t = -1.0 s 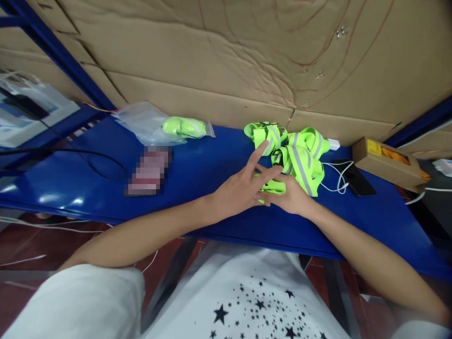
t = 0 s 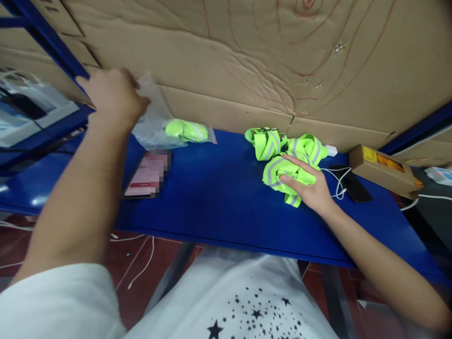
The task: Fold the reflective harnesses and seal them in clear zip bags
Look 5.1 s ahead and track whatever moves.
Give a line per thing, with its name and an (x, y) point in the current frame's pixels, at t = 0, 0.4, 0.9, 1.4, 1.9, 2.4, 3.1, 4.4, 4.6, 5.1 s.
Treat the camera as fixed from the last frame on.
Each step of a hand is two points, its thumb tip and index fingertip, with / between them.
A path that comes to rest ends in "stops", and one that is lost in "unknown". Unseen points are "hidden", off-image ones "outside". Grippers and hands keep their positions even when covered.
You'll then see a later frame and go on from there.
folded neon reflective harness: (286, 177) (300, 171) (281, 195) (264, 205) (258, 217) (260, 219) (292, 176) (272, 189) (271, 193) (272, 201)
clear zip bag: (150, 108) (226, 183) (234, 192) (227, 194) (234, 202) (238, 204) (239, 198) (227, 186) (227, 187) (224, 214)
left hand: (173, 83)/(152, 79) (258, 228)/(265, 208) (225, 193)/(236, 169) (212, 191)/(216, 189) (217, 187)/(210, 192) (233, 197)/(245, 184) (249, 233)/(274, 188) (263, 210)/(265, 158) (264, 210)/(258, 172) (255, 210)/(259, 190)
right hand: (280, 178)/(283, 157) (298, 167)/(304, 148) (281, 194)/(271, 172) (263, 206)/(250, 186) (255, 214)/(244, 203) (258, 218)/(243, 201) (294, 163)/(287, 153) (264, 197)/(266, 176) (264, 202)/(262, 182) (268, 206)/(259, 191)

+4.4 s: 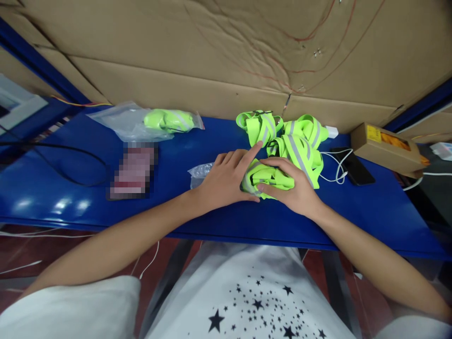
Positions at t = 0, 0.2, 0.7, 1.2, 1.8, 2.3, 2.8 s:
folded neon reflective harness: (267, 179) (266, 184) (267, 192) (266, 196) (267, 196) (266, 195) (263, 192)
clear zip bag: (219, 179) (219, 180) (217, 209) (217, 213) (220, 210) (220, 192) (220, 191)
left hand: (260, 201)/(259, 145) (260, 201)/(252, 161) (249, 203)/(254, 181) (260, 203)/(257, 190) (265, 214)/(275, 173) (261, 206)/(272, 157) (261, 201)/(263, 174)
right hand: (259, 188)/(259, 165) (259, 194)/(255, 172) (263, 198)/(252, 182) (257, 196)/(254, 184) (257, 197)/(262, 179) (261, 204)/(261, 189) (255, 206)/(255, 182)

